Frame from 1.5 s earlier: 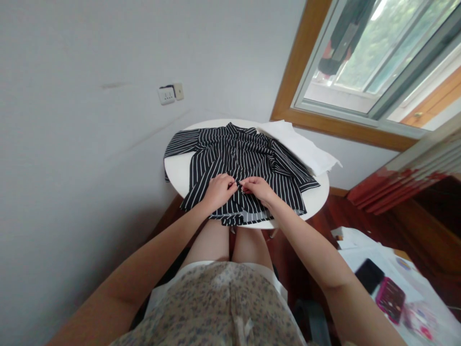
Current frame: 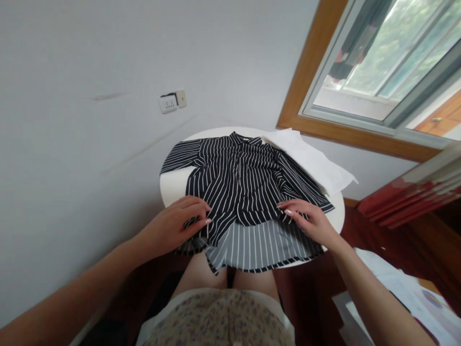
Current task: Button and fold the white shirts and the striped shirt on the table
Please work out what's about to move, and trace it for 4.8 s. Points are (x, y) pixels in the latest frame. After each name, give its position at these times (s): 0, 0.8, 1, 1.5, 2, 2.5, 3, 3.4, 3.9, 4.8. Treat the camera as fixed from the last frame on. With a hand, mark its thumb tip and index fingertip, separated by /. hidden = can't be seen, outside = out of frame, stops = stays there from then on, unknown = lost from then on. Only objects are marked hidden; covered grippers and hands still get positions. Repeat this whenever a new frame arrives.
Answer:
left hand: (207, 223)/(203, 227) (230, 171)/(228, 161) (226, 180)/(226, 168) (229, 154)/(229, 154) (236, 147)/(235, 142) (232, 146)/(231, 146) (220, 155)/(221, 151) (219, 166)/(216, 159) (212, 170)/(208, 161) (242, 172)/(241, 164)
right hand: (288, 214)/(281, 217) (249, 177)/(253, 167) (253, 184)/(255, 173) (257, 159)/(257, 156) (248, 150)/(253, 146) (253, 146)/(253, 148) (253, 160)/(257, 155) (261, 167)/(263, 162) (270, 174)/(276, 169) (250, 174)/(256, 167)

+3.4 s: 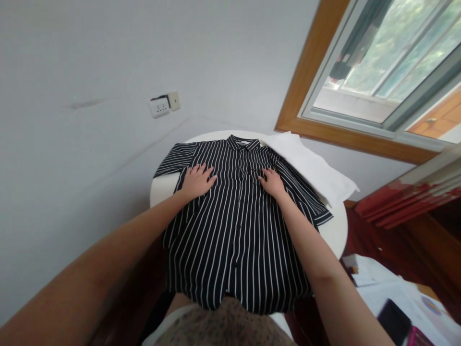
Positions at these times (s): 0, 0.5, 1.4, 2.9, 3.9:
black and white striped shirt: (241, 200) (242, 203) (237, 205) stops
left hand: (216, 177)/(212, 168) (209, 182)/(204, 171) (241, 183)/(240, 173) (239, 179)/(236, 181) (237, 179)/(236, 170)
right hand: (261, 177)/(263, 171) (271, 184)/(276, 177) (249, 185)/(256, 176) (250, 185)/(254, 178) (242, 188)/(245, 179)

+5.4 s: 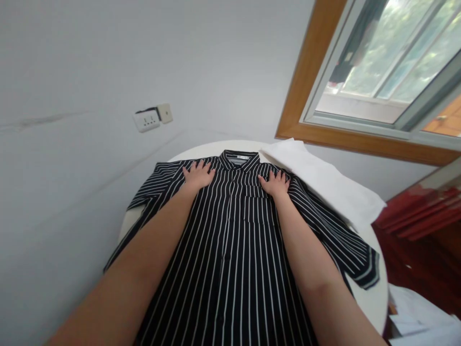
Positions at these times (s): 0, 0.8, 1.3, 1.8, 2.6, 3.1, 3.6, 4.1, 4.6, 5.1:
left hand: (214, 168)/(209, 163) (210, 167)/(203, 162) (207, 170)/(206, 165) (174, 165)/(168, 157) (158, 169)/(149, 170) unknown
right hand: (260, 175)/(272, 171) (252, 174)/(259, 167) (259, 173)/(260, 170) (246, 189)/(244, 183) (247, 188)/(246, 182) (247, 188)/(246, 182) (247, 188)/(246, 182) (247, 188)/(245, 183) (249, 182)/(250, 194) (242, 188)/(242, 191)

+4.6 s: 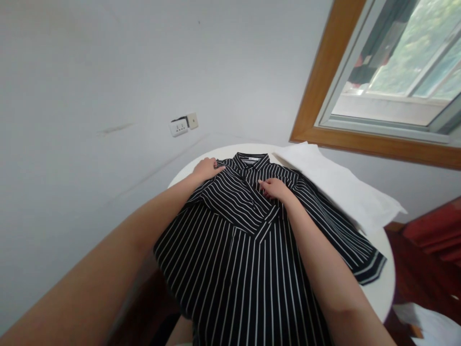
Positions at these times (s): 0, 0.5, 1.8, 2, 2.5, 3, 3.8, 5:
left hand: (225, 167)/(216, 167) (219, 161)/(215, 162) (224, 188)/(220, 175) (217, 189)/(216, 177) (215, 175)/(212, 165) (232, 184)/(228, 174) (251, 182)/(249, 173) (239, 168)/(240, 164)
right hand: (259, 180)/(260, 190) (253, 185)/(253, 188) (239, 193)/(238, 183) (232, 199)/(236, 187) (233, 198)/(238, 186) (244, 188)/(246, 176) (254, 186)/(261, 179) (250, 170)/(253, 165)

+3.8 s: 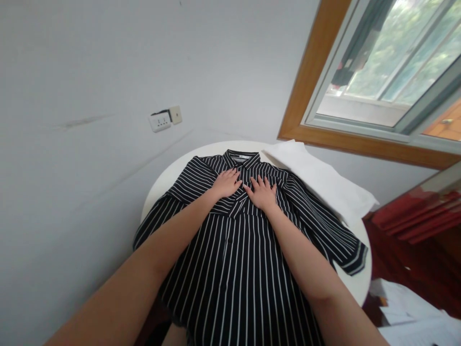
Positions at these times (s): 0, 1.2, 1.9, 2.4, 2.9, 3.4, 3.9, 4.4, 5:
left hand: (242, 180)/(239, 172) (230, 167)/(230, 162) (227, 164)/(222, 158) (251, 190)/(246, 178) (248, 194)/(244, 183) (245, 199)/(241, 186) (245, 198)/(242, 186) (243, 194)/(241, 186) (238, 193)/(240, 186)
right hand: (246, 185)/(252, 178) (241, 168)/(243, 164) (240, 167)/(245, 161) (253, 176)/(261, 167) (256, 183)/(264, 178) (263, 178)/(272, 174) (267, 176)/(274, 167) (268, 188)/(269, 182) (346, 241)/(356, 248)

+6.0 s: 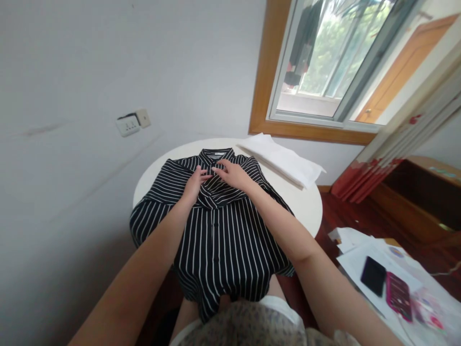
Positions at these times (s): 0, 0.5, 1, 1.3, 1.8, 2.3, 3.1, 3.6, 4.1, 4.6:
left hand: (199, 167)/(208, 171) (210, 182)/(204, 185) (206, 185)/(199, 192) (209, 183)/(203, 186) (209, 186)/(204, 187) (204, 186)/(204, 184) (212, 184)/(212, 176) (233, 203)/(228, 187) (174, 159)/(173, 159) (186, 163)/(187, 160)
right hand: (213, 169)/(215, 165) (259, 171)/(265, 173) (256, 175)/(260, 175) (263, 174)/(264, 174) (246, 180)/(248, 173) (256, 177)/(256, 171) (248, 179)/(253, 172) (235, 190)/(238, 179) (254, 159)/(255, 157) (237, 161)/(239, 158)

